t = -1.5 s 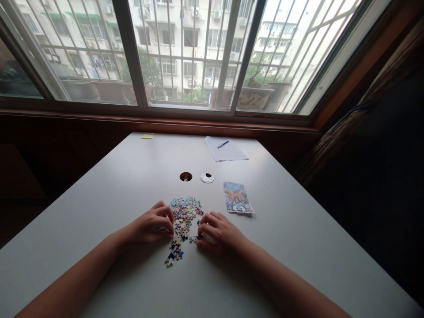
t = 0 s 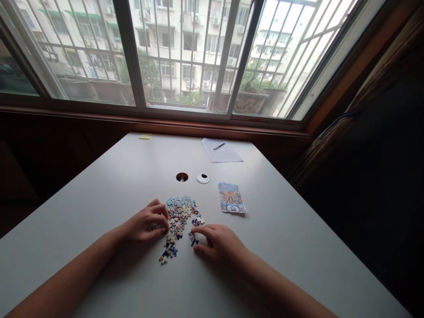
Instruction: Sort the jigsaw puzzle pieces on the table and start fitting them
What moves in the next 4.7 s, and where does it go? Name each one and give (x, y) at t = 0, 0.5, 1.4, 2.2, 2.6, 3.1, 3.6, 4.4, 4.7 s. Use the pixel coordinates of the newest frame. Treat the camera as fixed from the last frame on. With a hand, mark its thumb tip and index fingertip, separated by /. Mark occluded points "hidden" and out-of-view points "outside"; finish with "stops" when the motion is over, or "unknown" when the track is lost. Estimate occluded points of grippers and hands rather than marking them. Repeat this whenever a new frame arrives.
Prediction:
right hand: (196, 250)/(191, 233) (196, 251)/(197, 235) (203, 244)/(195, 236) stops

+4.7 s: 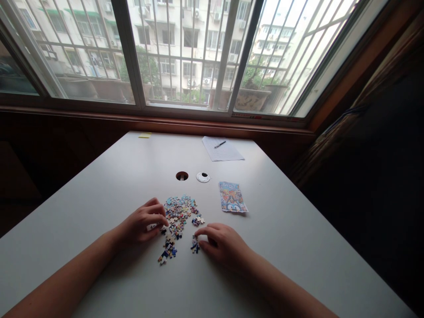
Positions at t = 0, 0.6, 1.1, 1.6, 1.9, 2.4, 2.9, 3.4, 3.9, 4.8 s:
cream and dark puzzle piece: (201, 220) (201, 220) (201, 221) (205, 224) (205, 223) (205, 223) (206, 225) (203, 230) (203, 231) hidden
left hand: (163, 226)/(169, 228) (162, 225)/(166, 228) (162, 224)/(167, 228) (163, 225)/(168, 227) (163, 224)/(168, 227) (163, 225)/(168, 227) (164, 225)/(168, 227) (164, 226)/(168, 227) (163, 229)/(175, 230) (169, 244)/(181, 239)
right hand: (203, 243)/(195, 238) (202, 242)/(196, 237) (207, 230)/(200, 221) (208, 223)/(206, 225) (210, 222)/(206, 219) (214, 223)/(207, 220) (214, 225)/(208, 225) (212, 227)/(205, 227) (207, 231)/(196, 223) (200, 238)/(195, 223)

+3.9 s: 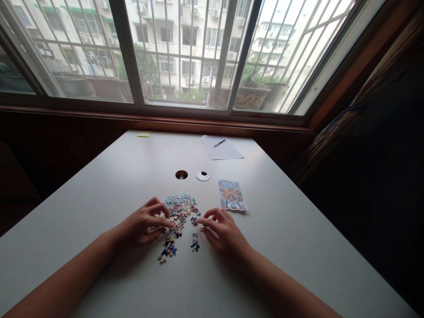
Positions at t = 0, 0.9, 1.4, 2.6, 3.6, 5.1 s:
dark blue patterned puzzle piece: (194, 221) (198, 223) stops
left hand: (162, 228)/(175, 228) (168, 242)/(181, 238) (168, 223)/(178, 217) (169, 222)/(172, 222) (162, 212)/(171, 209) (168, 220)/(171, 215)
right hand: (206, 229)/(196, 222) (200, 236)/(195, 221) (204, 230)/(199, 227) (203, 229)/(200, 229) stops

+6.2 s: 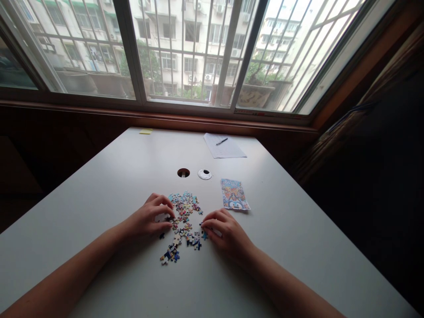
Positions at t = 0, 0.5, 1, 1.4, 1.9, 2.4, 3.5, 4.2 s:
left hand: (172, 225)/(174, 219) (170, 230)/(175, 214) (168, 226)/(169, 219) (168, 226)/(165, 221) (168, 217)/(164, 217) (169, 216)/(166, 217) (172, 220)/(168, 218) (167, 210)/(173, 212)

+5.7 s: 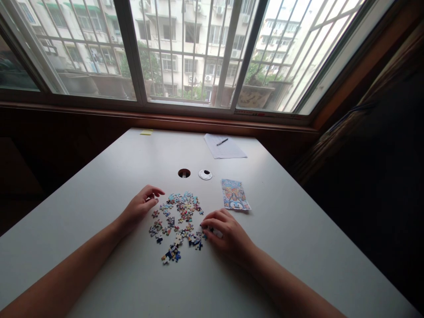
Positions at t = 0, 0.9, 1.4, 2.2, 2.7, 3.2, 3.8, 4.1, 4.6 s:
right hand: (206, 231)/(201, 227) (207, 230)/(201, 227) (206, 229)/(201, 227) (211, 226)/(206, 222) (218, 244)/(210, 226) (214, 237)/(211, 233) (210, 231)/(209, 231) (211, 229)/(209, 230) (214, 222)/(211, 221)

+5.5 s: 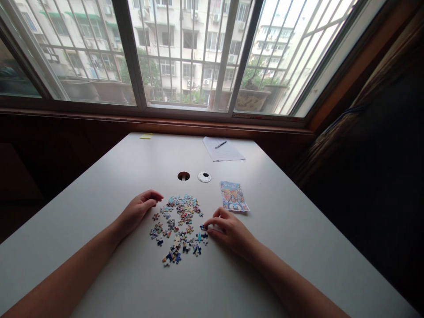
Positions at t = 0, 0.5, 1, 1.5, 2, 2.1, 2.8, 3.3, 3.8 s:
right hand: (210, 231)/(204, 226) (210, 231)/(204, 228) (211, 231)/(205, 229) (211, 231)/(205, 228) (212, 229)/(205, 227) (211, 231)/(204, 228) (200, 256)/(193, 240) (200, 260)/(197, 238) (202, 252)/(198, 236)

